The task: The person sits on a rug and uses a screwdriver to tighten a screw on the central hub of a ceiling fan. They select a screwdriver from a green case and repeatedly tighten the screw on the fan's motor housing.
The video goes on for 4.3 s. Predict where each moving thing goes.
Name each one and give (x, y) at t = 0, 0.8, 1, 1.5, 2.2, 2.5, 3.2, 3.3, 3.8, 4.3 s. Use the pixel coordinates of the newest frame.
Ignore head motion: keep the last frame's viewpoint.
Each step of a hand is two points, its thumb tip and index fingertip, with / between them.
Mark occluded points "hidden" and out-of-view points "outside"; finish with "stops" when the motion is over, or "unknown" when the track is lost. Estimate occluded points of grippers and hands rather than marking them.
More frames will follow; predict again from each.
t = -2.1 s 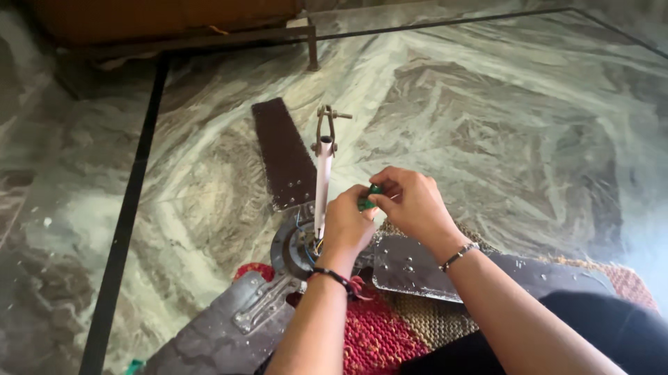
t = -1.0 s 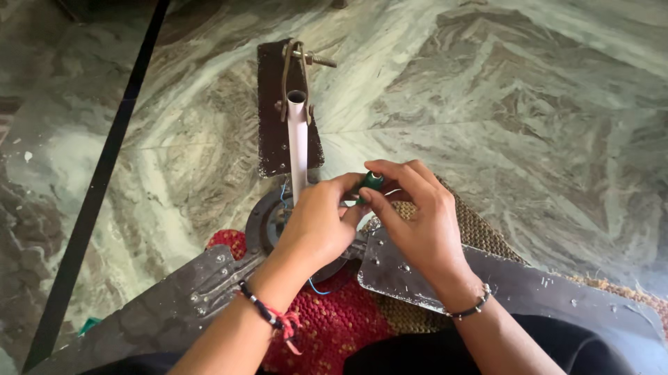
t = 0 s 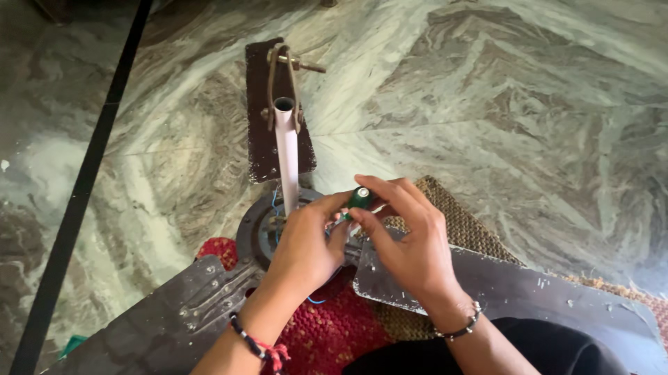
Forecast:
left hand: (346, 222)/(357, 194) (349, 222)/(361, 198) (351, 222)/(361, 202) (355, 223)/(360, 204) (353, 226)/(362, 207) (353, 225)/(358, 203) (351, 221)/(355, 194) (352, 220)/(358, 196) (348, 222)/(355, 201) (350, 223)/(352, 198)

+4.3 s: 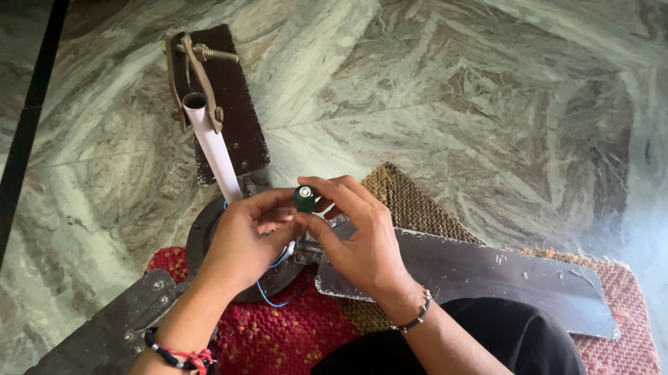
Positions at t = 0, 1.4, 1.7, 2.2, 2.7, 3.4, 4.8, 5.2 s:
left hand: (303, 222)/(303, 197) (300, 224)/(304, 206) (307, 232)/(305, 210) (304, 228)/(305, 207) (302, 231)/(300, 206) (303, 232)/(312, 200) stops
right hand: (302, 222)/(302, 177) (297, 224)/(306, 187) (295, 225)/(306, 188) (296, 223)/(304, 188) (295, 225)/(302, 189) (294, 224)/(300, 187) (303, 224)/(310, 183) (301, 220)/(322, 190)

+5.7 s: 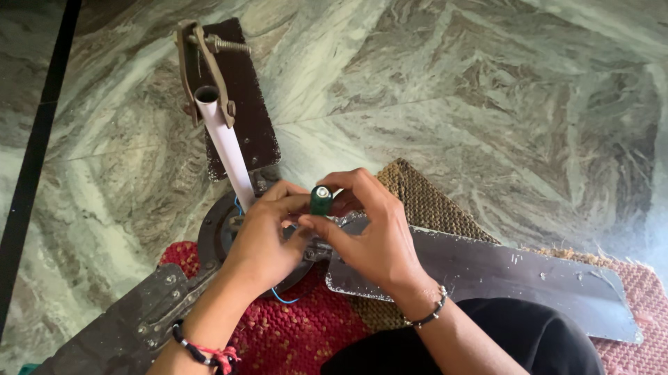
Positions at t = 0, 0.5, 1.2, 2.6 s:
left hand: (312, 228)/(325, 208) (314, 221)/(326, 194) (314, 233)/(327, 214) (320, 222)/(325, 206)
right hand: (304, 224)/(323, 187) (314, 212)/(327, 179) (303, 224)/(335, 195) (318, 221)/(315, 184)

